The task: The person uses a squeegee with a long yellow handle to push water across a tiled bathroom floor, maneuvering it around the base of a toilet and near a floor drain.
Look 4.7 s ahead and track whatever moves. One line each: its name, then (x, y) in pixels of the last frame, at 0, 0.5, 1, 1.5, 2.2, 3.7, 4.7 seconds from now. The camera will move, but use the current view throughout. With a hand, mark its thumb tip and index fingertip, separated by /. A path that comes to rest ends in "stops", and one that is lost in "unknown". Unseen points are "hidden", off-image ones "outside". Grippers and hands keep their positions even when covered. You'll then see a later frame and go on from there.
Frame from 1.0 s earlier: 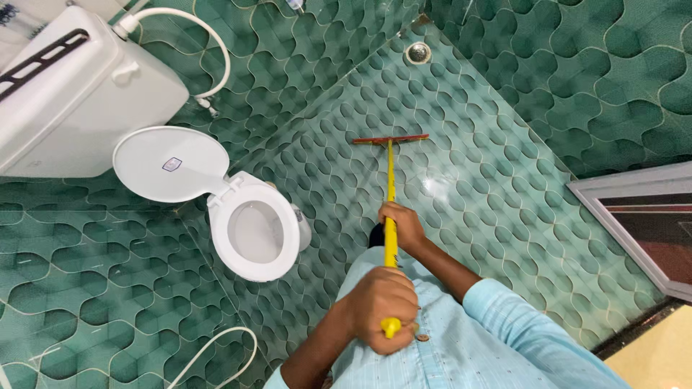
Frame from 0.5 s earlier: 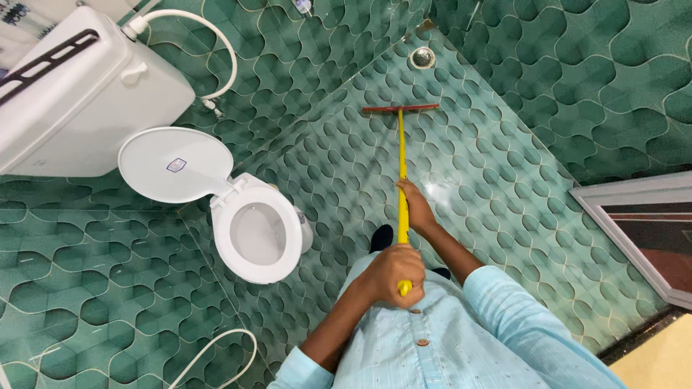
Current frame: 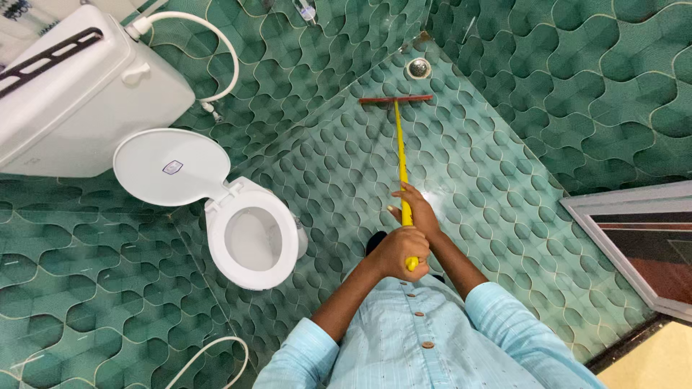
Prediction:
yellow-handled floor squeegee: (403, 173) (413, 194) (453, 246) (449, 341) outside outside outside
left hand: (424, 266)/(412, 262) (444, 305)/(433, 296) (517, 370)/(504, 365) outside outside outside outside
right hand: (392, 212)/(395, 194) (407, 231)/(407, 219) (443, 272)/(445, 265) (442, 355)/(452, 346) outside outside outside

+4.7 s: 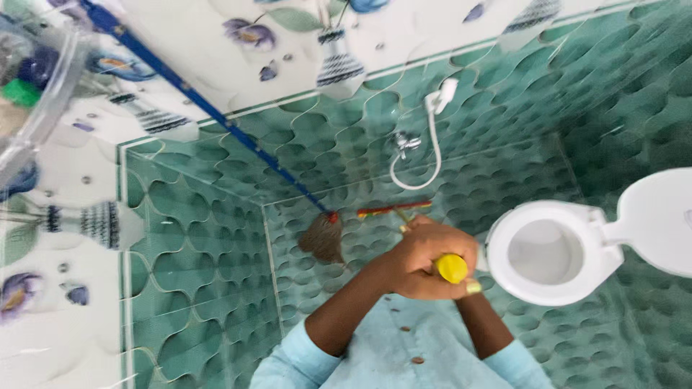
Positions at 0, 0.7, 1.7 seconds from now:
yellow-handled floor squeegee: (416, 231) (418, 129) (394, 97)
left hand: (470, 290)/(462, 271) (449, 37)/(441, 38) outside
right hand: (411, 244)/(406, 234) (398, 114)/(403, 121) (371, 55)/(380, 59)

